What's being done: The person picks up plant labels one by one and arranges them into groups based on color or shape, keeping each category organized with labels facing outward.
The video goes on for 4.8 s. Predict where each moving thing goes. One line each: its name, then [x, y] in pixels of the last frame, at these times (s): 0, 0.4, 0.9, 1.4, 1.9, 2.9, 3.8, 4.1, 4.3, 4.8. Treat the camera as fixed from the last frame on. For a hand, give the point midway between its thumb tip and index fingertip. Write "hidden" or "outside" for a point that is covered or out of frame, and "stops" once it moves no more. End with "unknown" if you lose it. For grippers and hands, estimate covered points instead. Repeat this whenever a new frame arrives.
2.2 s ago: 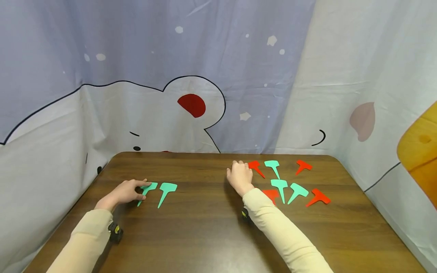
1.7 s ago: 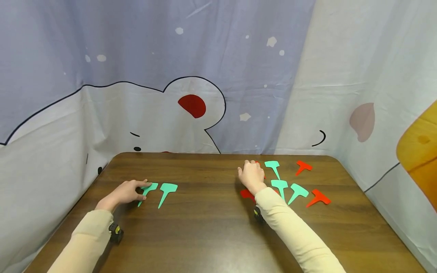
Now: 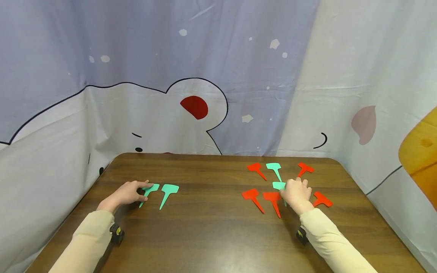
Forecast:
mint green T-shaped plant label: [279, 186] [280, 187] [282, 186] [282, 185] [282, 184] [283, 178] [255, 173] [247, 173] [241, 174] [230, 173]
right hand: [283, 191] [284, 191] [285, 191] [285, 191] [286, 191] [284, 186] [255, 182] [247, 182] [242, 182] [229, 180]

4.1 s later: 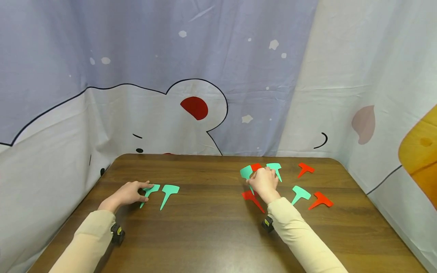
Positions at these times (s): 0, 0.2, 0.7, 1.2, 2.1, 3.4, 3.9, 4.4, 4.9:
mint green T-shaped plant label: [247, 174] [241, 174] [230, 173] [216, 176] [202, 184] [197, 188] [192, 189] [190, 190] [188, 190]
right hand: [247, 182] [242, 182] [229, 180] [216, 185] [206, 190] [203, 191] [198, 192] [196, 193] [193, 194]

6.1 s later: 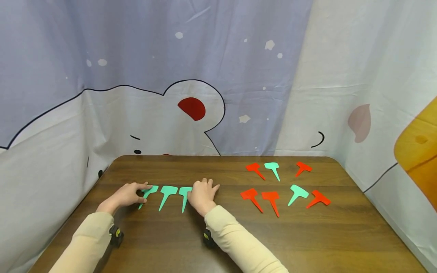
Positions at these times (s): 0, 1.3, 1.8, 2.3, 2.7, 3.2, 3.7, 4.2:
right hand: [193, 192] [218, 180] [234, 175] [253, 173] [267, 175] [281, 180] [292, 188] [295, 192]

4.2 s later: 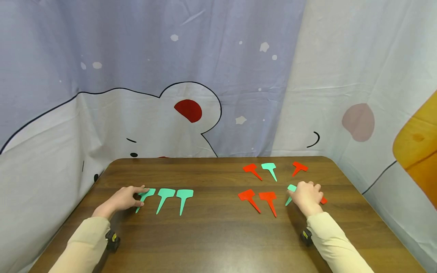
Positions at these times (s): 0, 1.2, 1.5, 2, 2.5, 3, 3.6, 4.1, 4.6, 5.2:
mint green T-shaped plant label: [292, 190] [289, 189] [289, 187] [289, 185] [287, 182] [281, 179] [264, 178] [248, 178] [235, 178] [222, 182]
right hand: [292, 192] [293, 194] [294, 193] [294, 194] [291, 193] [283, 188] [266, 188] [251, 186] [236, 187] [223, 191]

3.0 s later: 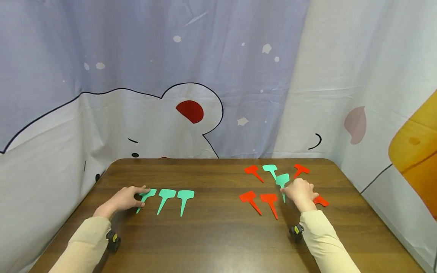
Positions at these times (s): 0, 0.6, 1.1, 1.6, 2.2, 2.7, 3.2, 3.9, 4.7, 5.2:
mint green T-shaped plant label: [283, 180] [267, 180] [250, 178] [236, 179] [223, 183] [212, 188] [207, 191] [203, 193] stops
right hand: [285, 190] [268, 189] [252, 188] [237, 189] [224, 192] [216, 195] [214, 196] [209, 197] stops

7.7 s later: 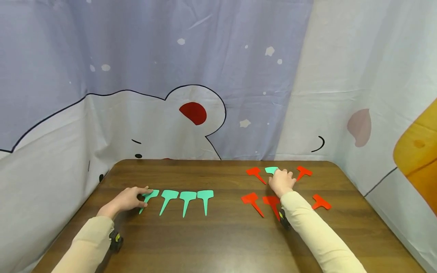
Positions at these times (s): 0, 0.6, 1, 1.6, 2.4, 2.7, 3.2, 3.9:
right hand: [272, 176] [275, 176] stops

